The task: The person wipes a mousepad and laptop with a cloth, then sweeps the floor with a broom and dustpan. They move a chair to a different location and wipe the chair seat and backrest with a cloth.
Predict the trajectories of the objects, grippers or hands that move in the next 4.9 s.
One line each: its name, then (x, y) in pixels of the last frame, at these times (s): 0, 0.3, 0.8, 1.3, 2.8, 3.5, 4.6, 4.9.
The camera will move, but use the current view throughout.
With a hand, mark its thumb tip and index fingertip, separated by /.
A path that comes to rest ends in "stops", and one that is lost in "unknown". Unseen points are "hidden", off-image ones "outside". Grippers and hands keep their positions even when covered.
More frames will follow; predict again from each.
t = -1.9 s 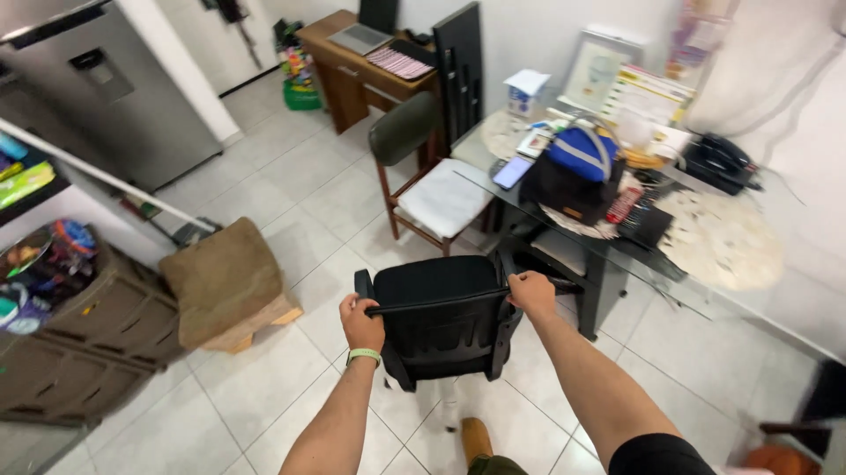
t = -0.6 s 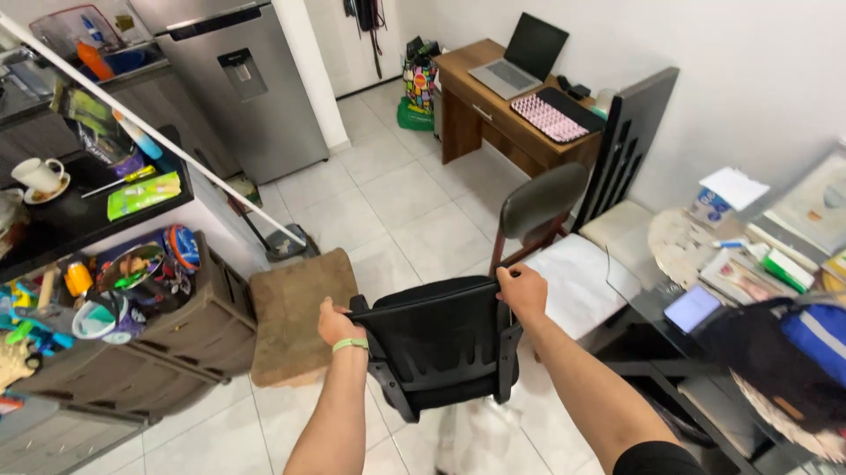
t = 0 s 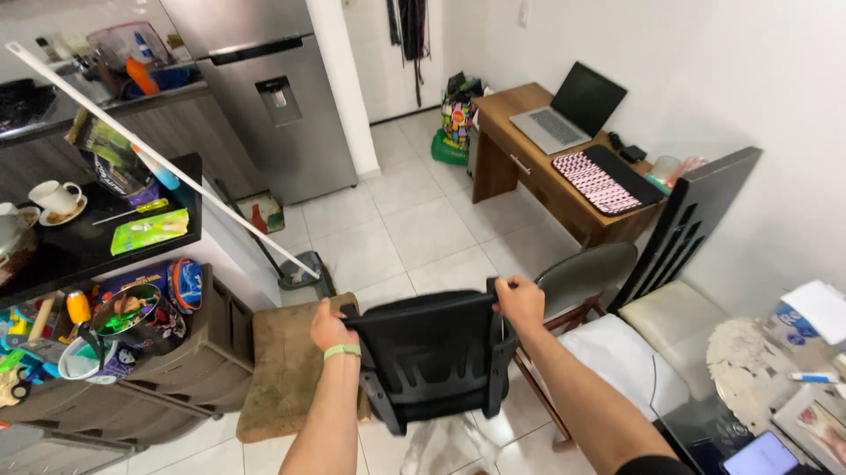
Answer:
black mesh office chair: (431, 354) (436, 282) (432, 192) (454, 146) (463, 107) (466, 96) (451, 93) (446, 98)
left hand: (323, 300)/(335, 320) (341, 249)/(350, 267) (372, 165)/(375, 179) (408, 130)/(411, 140) (445, 93)/(447, 101) (449, 111)/(454, 113) (440, 116)/(445, 122) (432, 113)/(439, 120)
right hand: (498, 287)/(495, 296) (501, 233)/(496, 240) (494, 175)/(491, 180) (508, 151)/(506, 157) (478, 147)/(484, 148) (479, 125)/(474, 138) (459, 111)/(462, 128) (460, 129)/(461, 143)

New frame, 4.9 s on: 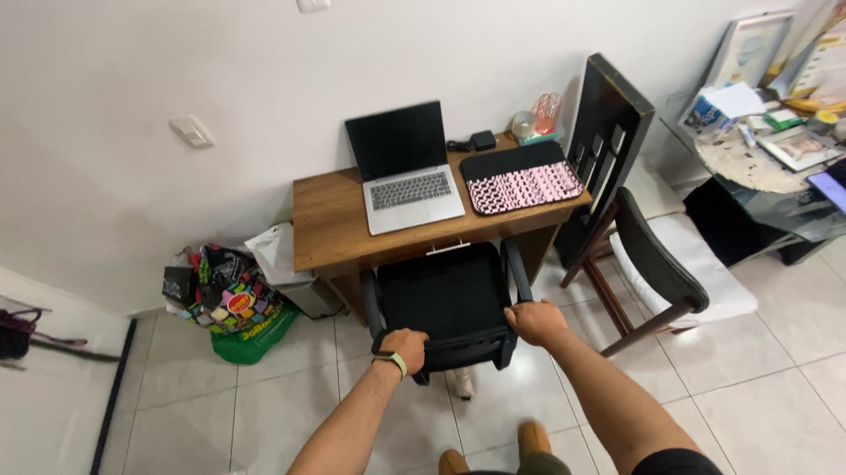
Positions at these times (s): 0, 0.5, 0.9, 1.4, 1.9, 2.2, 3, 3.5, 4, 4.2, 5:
black mesh office chair: (444, 314) (446, 322) (464, 324) (457, 322) (442, 313) (442, 316) (463, 326) (482, 350) stops
left hand: (421, 348)/(425, 339) (425, 361)/(431, 345) (407, 361)/(410, 348) (396, 360)/(398, 343) (393, 347)/(393, 332) (395, 348)/(393, 332) (414, 357)/(398, 335) (548, 332)/(545, 300) outside outside outside
right hand: (506, 310)/(510, 316) (515, 311)/(517, 312) (500, 347)/(507, 328) (487, 342)/(497, 317) (475, 327)/(487, 301) (476, 330)/(488, 300) (524, 341)/(527, 309) (630, 368)/(653, 345) outside outside outside

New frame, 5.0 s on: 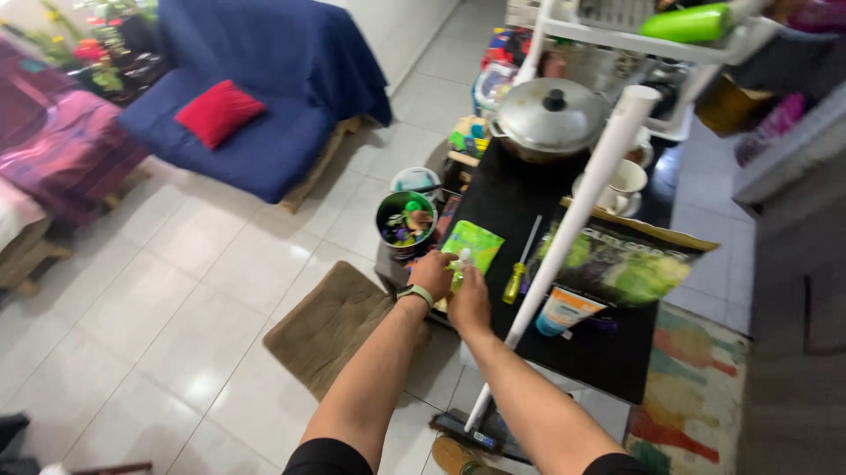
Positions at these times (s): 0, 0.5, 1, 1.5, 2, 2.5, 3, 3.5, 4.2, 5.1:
white wipe cloth: (464, 257) (446, 244) (420, 224) (279, 289) outside outside outside outside outside outside
left hand: (450, 269)/(456, 259) (470, 260)/(470, 258) (402, 186)/(406, 190) (243, 286)/(255, 284) outside outside outside outside outside outside
right hand: (450, 292)/(465, 265) (468, 265)/(471, 263) (469, 236)/(463, 227) (282, 276)/(290, 272) outside outside outside outside outside outside

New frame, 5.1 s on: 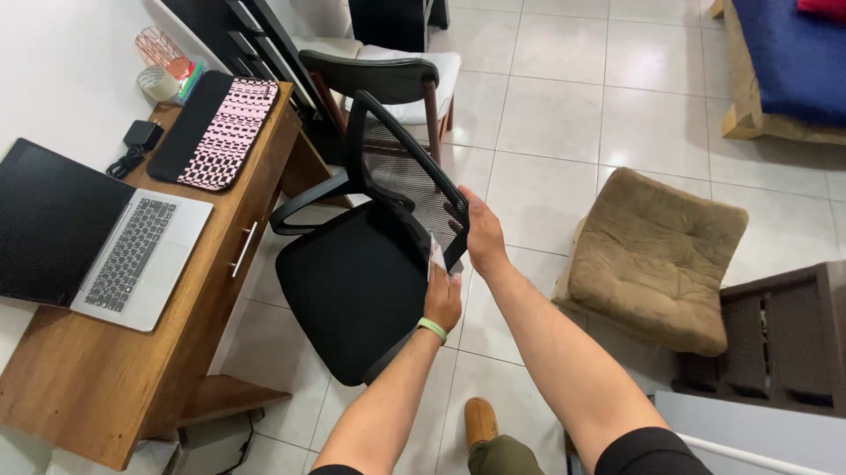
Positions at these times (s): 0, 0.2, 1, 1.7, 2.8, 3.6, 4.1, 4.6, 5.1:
black mesh office chair: (373, 264) (366, 268) (363, 250) (358, 229) (357, 233) (359, 236) (358, 234) (357, 232) (371, 226)
white wipe cloth: (438, 256) (456, 208) (427, 190) (452, 260) (452, 296) (444, 268) (435, 289) (432, 214) (460, 225)
left hand: (458, 271)/(443, 248) (462, 252)/(457, 221) (443, 213)/(448, 183) (455, 281)/(466, 265) (451, 320)/(466, 306) (448, 277)/(441, 255) (434, 293)/(437, 280) (444, 224)/(441, 209) (469, 235)/(471, 222)
right hand: (475, 197)/(463, 187) (468, 207)/(464, 196) (445, 270)/(465, 253) (486, 223)/(454, 221) (479, 235)/(444, 239) (459, 241)/(450, 240) (440, 250)/(431, 260) (444, 258)/(447, 252) (477, 250)/(473, 246)

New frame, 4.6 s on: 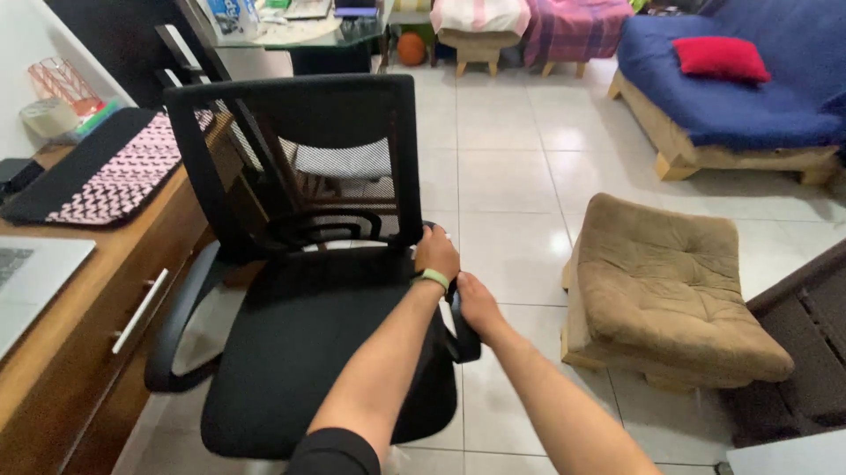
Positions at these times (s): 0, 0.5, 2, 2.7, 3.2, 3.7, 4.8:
black mesh office chair: (324, 284) (356, 278) (401, 265) (402, 264) (391, 261) (391, 262) (398, 250)
white wipe cloth: (426, 234) (463, 241) (275, 272) (280, 302) (257, 353) (264, 327) (261, 299)
left hand: (443, 243)/(436, 228) (477, 253)/(477, 237) (285, 290)/(269, 261) (286, 326)/(262, 296) (256, 365)/(236, 340) (255, 344)/(253, 317) (274, 293)/(234, 292)
right hand: (458, 273)/(456, 272) (491, 270)/(482, 272) (501, 230)/(515, 217) (507, 237)/(525, 232) (501, 265)/(523, 248) (505, 262)/(517, 247) (508, 265)/(523, 232)

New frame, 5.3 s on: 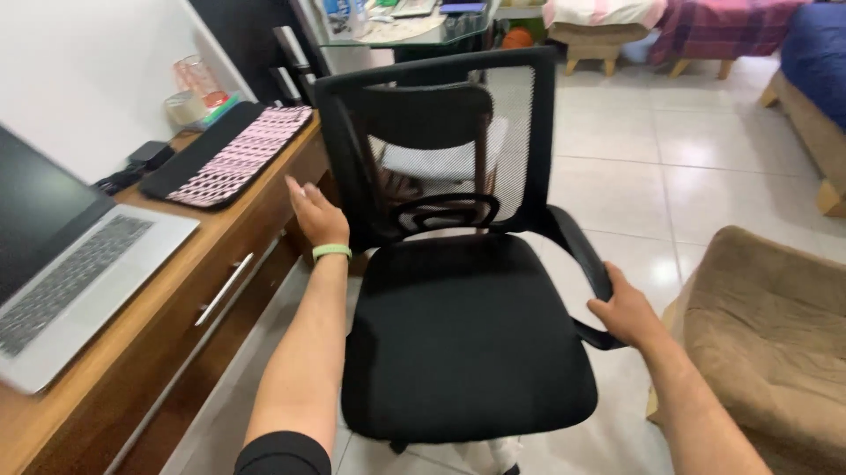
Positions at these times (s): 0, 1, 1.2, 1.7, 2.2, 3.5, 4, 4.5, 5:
black mesh office chair: (460, 270) (460, 265) (457, 257) (458, 263) (455, 261) (441, 286) (437, 309) stops
white wipe cloth: (361, 229) (446, 68) (514, 125) (386, 219) (453, 265) (325, 343) (381, 391) (489, 403) hidden
left hand: (306, 186)/(286, 178) (497, 69)/(489, 34) (560, 138)/(564, 104) (402, 231)/(412, 203) (490, 259)/(467, 247) (364, 340)/(346, 317) (416, 410)/(418, 386) (502, 409)/(488, 408) (434, 403)/(420, 415)
right hand: (587, 302)/(606, 265) (603, 303)/(609, 262) (596, 311)/(611, 271) (590, 312)/(604, 271) (587, 315)/(606, 277) (589, 337)/(580, 321) (539, 409)/(539, 380) (506, 446)/(514, 429) (439, 437)/(447, 399)

